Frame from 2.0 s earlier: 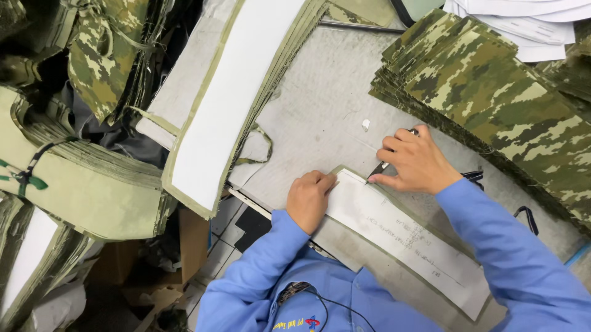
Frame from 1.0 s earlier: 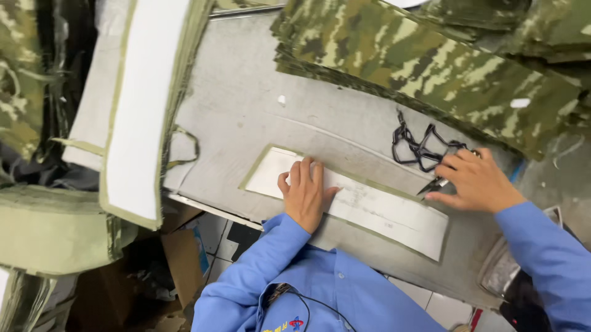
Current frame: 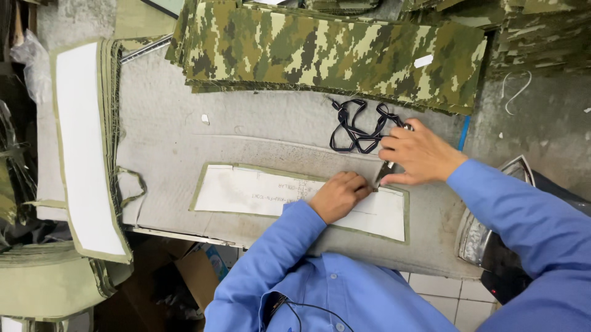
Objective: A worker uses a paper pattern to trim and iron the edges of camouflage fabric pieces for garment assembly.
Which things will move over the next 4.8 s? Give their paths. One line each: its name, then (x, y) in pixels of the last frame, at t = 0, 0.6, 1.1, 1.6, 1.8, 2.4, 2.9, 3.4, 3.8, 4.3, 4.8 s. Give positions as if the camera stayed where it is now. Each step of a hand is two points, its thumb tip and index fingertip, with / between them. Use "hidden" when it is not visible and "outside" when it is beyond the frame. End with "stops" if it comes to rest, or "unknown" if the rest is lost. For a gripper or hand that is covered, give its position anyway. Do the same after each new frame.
black thread snips with lanyard: (385, 170) (382, 148) (382, 148) (382, 148) (382, 148) (382, 148) (382, 148) (382, 148) (382, 148) hidden hidden
steam iron with black handle: (499, 221) (518, 227) (412, 216) (340, 189) (326, 183) (295, 179) (355, 216) (438, 219) (515, 222) stops
white paper pattern with writing: (300, 196) (302, 195) (292, 196) (272, 200) (259, 196) (229, 202) (269, 197) (310, 201) (303, 200) (311, 140) (311, 140)
camouflage fabric piece with white backing: (300, 196) (302, 195) (294, 195) (273, 199) (261, 197) (234, 203) (268, 197) (306, 205) (298, 200) (296, 211) (386, 147)
left hand: (368, 192)/(366, 193) (364, 197)/(373, 191) (329, 195)/(336, 187) (244, 185)/(254, 178) (234, 184)/(245, 175) (206, 179)/(208, 163) (235, 190)/(229, 174) (212, 190)/(205, 182) (196, 194)/(198, 195) (211, 195)/(201, 177) (256, 157)/(264, 140)
right hand: (381, 183)/(384, 157) (560, 217)/outside (394, 228)/(394, 197) (294, 205)/(291, 174) (274, 199)/(268, 169) (237, 195)/(234, 166) (320, 231)/(317, 202) unknown

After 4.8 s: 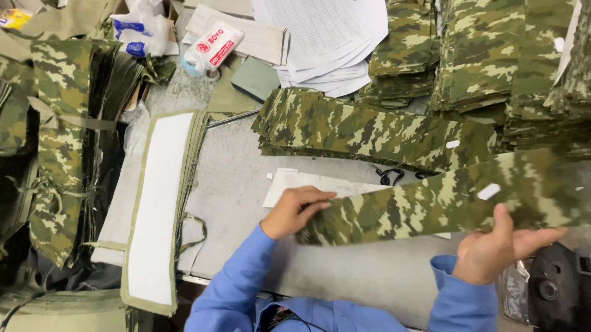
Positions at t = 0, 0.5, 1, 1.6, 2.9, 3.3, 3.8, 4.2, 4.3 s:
camouflage fabric piece with white backing: (439, 201) (380, 131) stops
camouflage fabric piece with white backing: (159, 207) (159, 207) (160, 196) (159, 196) (402, 259) (411, 248) (404, 243) (405, 256) (405, 259)
left hand: (330, 205)/(337, 192) (317, 100)/(301, 89) (156, 226)/(129, 237) (148, 225)/(132, 234) (357, 243)/(357, 230) (387, 238)/(386, 234) (386, 235)/(386, 230) (390, 246)/(392, 241) (390, 249)/(394, 244)
right hand: (502, 207)/(566, 229) (473, 169)/(483, 160) (428, 230)/(430, 226) (428, 232)/(429, 231) (389, 258)/(398, 251) (387, 237)/(393, 227) (391, 229)/(389, 228) (399, 238)/(396, 240) (399, 243)/(397, 243)

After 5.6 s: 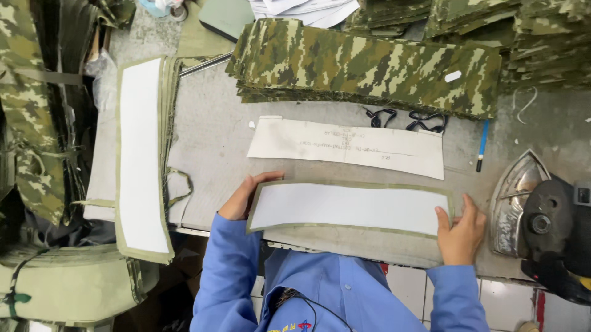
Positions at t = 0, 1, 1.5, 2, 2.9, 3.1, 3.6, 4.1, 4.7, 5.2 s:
black thread snips with lanyard: hidden (406, 148) (406, 148) (417, 139) (262, 147) (260, 148) (320, 158) (401, 161) (401, 162) (403, 145)
white paper pattern with writing: (347, 146) (336, 174) (329, 193) (334, 190) (305, 187) (298, 183) (309, 188) (318, 192) (322, 192) (325, 191)
camouflage fabric piece with white backing: (349, 206) (330, 196) (330, 196) (328, 189) (305, 187) (303, 184) (313, 188) (320, 194) (322, 196) (325, 194)
left hand: (257, 182)/(287, 180) (237, 164)/(234, 161) (242, 185)/(235, 180) (241, 184)/(240, 181) (233, 184)/(235, 177) (235, 182)/(240, 173) (269, 183)/(244, 177) (367, 182)/(361, 162) (384, 177)/(386, 180) (388, 186)/(390, 182)
right hand: (440, 210)/(465, 196) (439, 196)/(442, 182) (425, 213)/(423, 202) (422, 138)/(418, 133) (258, 157)/(267, 138) (256, 158)/(263, 139) (320, 167)/(327, 149) (397, 175)/(403, 153) (398, 171)/(399, 153) (571, 202)/(589, 222)

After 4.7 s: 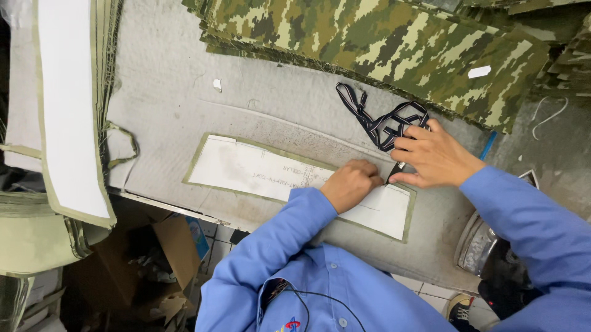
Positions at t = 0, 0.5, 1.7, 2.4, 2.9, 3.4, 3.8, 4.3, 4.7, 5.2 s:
black thread snips with lanyard: (398, 168) (406, 149) (406, 149) (406, 149) (406, 149) (406, 149) (406, 149) hidden hidden hidden
steam iron with black handle: (494, 244) (516, 246) (300, 181) (273, 171) (375, 230) (513, 248) stops
white paper pattern with writing: (303, 183) (306, 184) (257, 183) (225, 180) (275, 187) (312, 194) (311, 193) (322, 129) stops
camouflage fabric piece with white backing: (303, 183) (306, 182) (268, 183) (246, 180) (283, 182) (312, 194) (311, 194) (309, 192) (306, 203) (440, 125)
left hand: (376, 180)/(376, 183) (377, 194)/(380, 188) (244, 165)/(252, 156) (225, 164)/(229, 138) (239, 168)/(236, 149) (211, 166)/(206, 158) (202, 171)/(204, 169) (211, 166)/(197, 151) (196, 170)/(202, 169) (296, 85)/(306, 76)
right hand: (392, 178)/(399, 156) (563, 244)/(571, 266) (301, 193)/(315, 164) (261, 186)/(277, 159) (378, 236)/(397, 207) unknown

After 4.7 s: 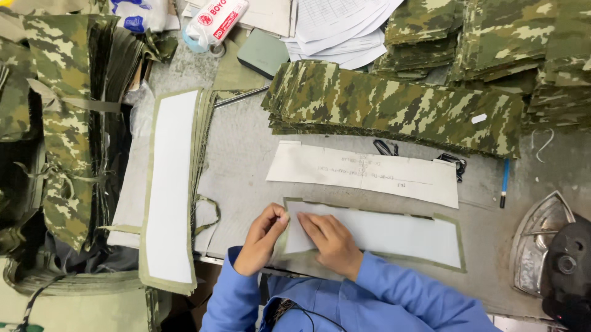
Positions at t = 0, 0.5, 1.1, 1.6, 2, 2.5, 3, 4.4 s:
camouflage fabric piece with white backing: (371, 232) (460, 154) (402, 109) stops
camouflage fabric piece with white backing: (171, 186) (171, 186) (171, 186) (173, 188) (346, 278) (356, 240) (367, 241) (423, 237)
left hand: (282, 215)/(284, 215) (352, 142)/(358, 136) (233, 108)/(211, 103) (180, 210)/(152, 220) (352, 304)/(347, 277) (306, 209)/(299, 206) (316, 222)/(328, 210) (405, 221)/(407, 216)
right hand: (308, 247)/(301, 215) (538, 158)/outside (489, 169)/(504, 161) (431, 206)/(432, 202) (387, 287)/(403, 240) (412, 236)/(424, 231) (388, 268)/(404, 231) (462, 215)/(461, 216)

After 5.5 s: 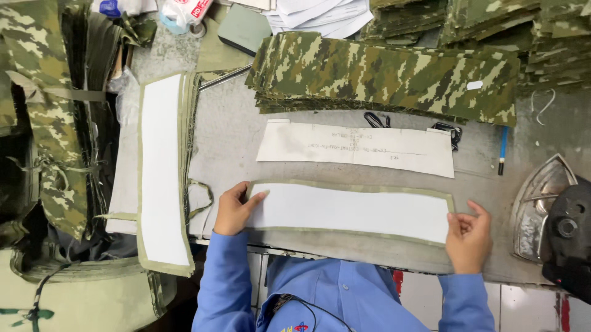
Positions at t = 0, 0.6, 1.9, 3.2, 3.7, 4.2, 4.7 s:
black thread snips with lanyard: hidden hidden (428, 151) (272, 155) (336, 167) (413, 170) (412, 170)
white paper pattern with writing: (356, 146) (355, 145) (343, 202) (322, 195) (332, 200) (329, 197) (335, 197)
camouflage fabric piece with white backing: (351, 210) (346, 204) (345, 202) (339, 199) (344, 202) (329, 201) (331, 203)
left hand: (265, 190)/(255, 198) (263, 137)/(260, 136) (253, 193)/(250, 190) (263, 193)/(265, 183) (292, 196)/(267, 183) (386, 185)/(387, 178) (392, 181)/(393, 182)
right hand: (452, 214)/(468, 202) (451, 162)/(454, 149) (449, 177)/(438, 167) (268, 166)/(275, 147) (336, 178)/(343, 158) (409, 180)/(415, 160) (408, 182)/(410, 161)

